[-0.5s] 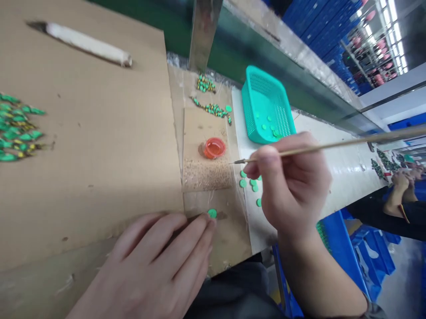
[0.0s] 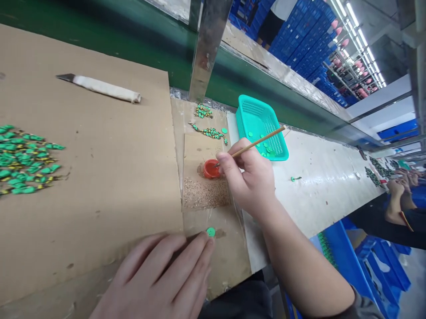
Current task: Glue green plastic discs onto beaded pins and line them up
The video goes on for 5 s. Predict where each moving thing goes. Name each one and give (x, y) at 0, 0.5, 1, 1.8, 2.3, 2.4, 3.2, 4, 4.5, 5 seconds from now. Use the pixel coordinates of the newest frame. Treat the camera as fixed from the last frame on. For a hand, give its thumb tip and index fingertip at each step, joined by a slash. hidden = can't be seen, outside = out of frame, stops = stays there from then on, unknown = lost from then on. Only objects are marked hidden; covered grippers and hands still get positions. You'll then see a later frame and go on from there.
bamboo glue applicator with needle tip: (252, 145) (281, 157) (279, 240) (266, 146) (260, 149) (282, 160) (277, 242) (257, 150) (295, 165) (279, 243)
left hand: (202, 270)/(215, 251) (200, 278)/(215, 255) (203, 284)/(215, 252) (200, 275)/(214, 256) (193, 274)/(213, 258) (197, 278)/(214, 258) (203, 282)/(216, 255) (199, 275)/(213, 256) (197, 280)/(216, 253) unknown
right hand: (217, 153)/(225, 169) (234, 164)/(239, 179) (229, 239)/(232, 251) (224, 156)/(234, 175) (223, 154)/(230, 173) (234, 167)/(238, 184) (224, 241)/(230, 258) (219, 154)/(227, 169) (239, 172)/(243, 189) (225, 238)/(233, 255)

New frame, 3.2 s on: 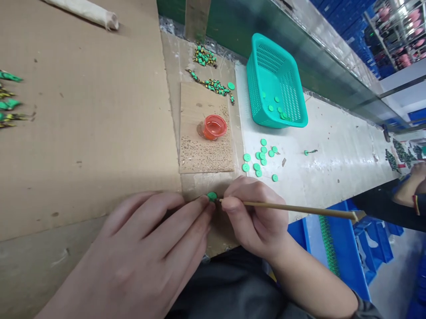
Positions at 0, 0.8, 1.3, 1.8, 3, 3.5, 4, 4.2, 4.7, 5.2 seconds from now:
bamboo glue applicator with needle tip: (286, 207) (273, 93) (332, 104) (288, 208) (248, 243) (263, 241) (291, 299) (300, 294) (304, 287) (283, 191)
green plastic disc: (212, 196) (209, 198) (210, 197) hidden (216, 204) stops
green and gold beaded pin: hidden hidden hidden hidden hidden hidden hidden (115, 262) (194, 220) (224, 204)
right hand: (223, 203)/(230, 220) (220, 96)/(230, 121) (246, 117)/(250, 143) (225, 200)/(232, 217) (221, 221)/(218, 224) (233, 219)/(232, 221) (223, 287)/(221, 292) unknown

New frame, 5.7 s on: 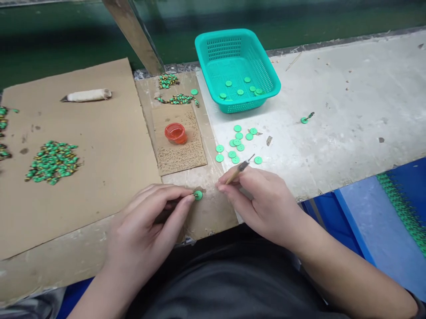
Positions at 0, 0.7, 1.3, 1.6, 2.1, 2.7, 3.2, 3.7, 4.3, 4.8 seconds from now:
bamboo glue applicator with needle tip: (235, 174) (223, 171) (200, 188) (188, 191) (227, 162) (216, 158) (195, 171) (283, 191) (272, 205) (263, 190)
green plastic disc: (198, 195) (199, 197) (199, 195) (199, 194) (199, 193) (201, 195) (196, 198) (198, 217) (204, 216) (206, 200)
green and gold beaded pin: (195, 195) hidden hidden hidden (196, 195) (197, 197) (192, 200) (187, 214) (196, 215) (200, 203)
left hand: (191, 200)/(195, 198) (196, 199)/(199, 197) (190, 201)/(195, 199) (189, 201)/(193, 200) (194, 200)/(195, 197) (194, 198)/(194, 200) (192, 201)/(195, 196) (186, 207)/(187, 210) (194, 207)/(196, 212) (198, 208)/(209, 197)
right hand: (221, 187)/(220, 194) (199, 195)/(200, 202) (193, 199)/(184, 199) (194, 196)/(184, 202) (203, 188)/(210, 195) (192, 192)/(198, 198) (187, 194)/(184, 198) (232, 209)/(234, 221) (231, 216)/(230, 230) (222, 207)/(223, 222)

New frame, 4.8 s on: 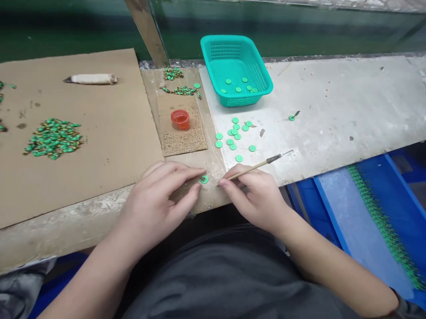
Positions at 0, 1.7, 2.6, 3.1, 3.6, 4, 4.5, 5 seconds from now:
bamboo glue applicator with needle tip: (255, 167) (280, 172) (347, 172) (333, 155) (316, 178) (221, 156) (237, 115) (189, 75)
green plastic disc: (204, 180) hidden (285, 112) (285, 118) stops
green and gold beaded pin: (200, 179) hidden (289, 108) (289, 114) stops
green plastic disc: (252, 148) (252, 148) hidden hidden (186, 183) (172, 183) (171, 187) (183, 177)
right hand: (220, 180)/(220, 194) (253, 172)/(247, 180) (325, 171)/(317, 179) (336, 165)/(305, 167) (317, 182)/(286, 173) (204, 163)/(205, 177) (208, 133)/(202, 137) (166, 98)/(179, 113)

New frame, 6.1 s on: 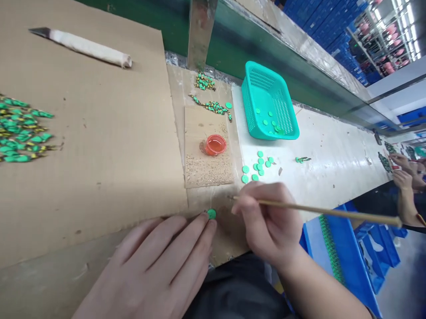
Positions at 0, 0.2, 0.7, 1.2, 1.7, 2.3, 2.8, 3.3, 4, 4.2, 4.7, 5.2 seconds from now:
bamboo glue applicator with needle tip: (313, 210) (290, 235) (286, 239) (308, 208) (258, 116) (258, 116) (285, 224) (277, 225) (280, 217) (278, 216) (278, 241) (307, 215)
left hand: (197, 261)/(212, 235) (195, 265)/(212, 238) (197, 264)/(213, 238) (197, 261)/(214, 234) (202, 252)/(213, 237) (201, 252)/(212, 240) (196, 258)/(210, 236) (198, 256)/(213, 232) (197, 256)/(211, 236) (196, 256)/(213, 235) (200, 256)/(213, 234) (205, 248)/(218, 221)
right hand: (237, 198)/(240, 205) (228, 222)/(230, 230) (222, 225)/(226, 237) (245, 198)/(247, 205) (221, 127)/(227, 144) (221, 127)/(226, 143) (231, 214)/(234, 226) (224, 222)/(228, 233) (227, 215)/(233, 227) (225, 215)/(231, 227) (223, 224)/(226, 236) (256, 211)/(254, 217)

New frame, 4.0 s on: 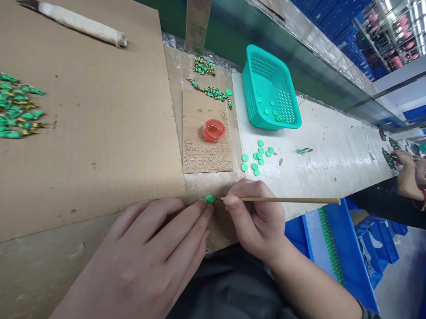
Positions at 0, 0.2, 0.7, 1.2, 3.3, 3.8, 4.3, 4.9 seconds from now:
bamboo glue applicator with needle tip: (278, 200) (276, 199) (276, 224) (307, 197) hidden hidden outside (266, 218)
green and gold beaded pin: hidden hidden hidden hidden hidden hidden (279, 268) (204, 226)
left hand: (193, 241)/(208, 222) (193, 241)/(210, 221) (196, 241)/(211, 220) (202, 232)/(215, 207) unknown
right hand: (224, 199)/(229, 210) (222, 199)/(228, 211) (219, 208)/(222, 219) (253, 194)/(251, 201) unknown

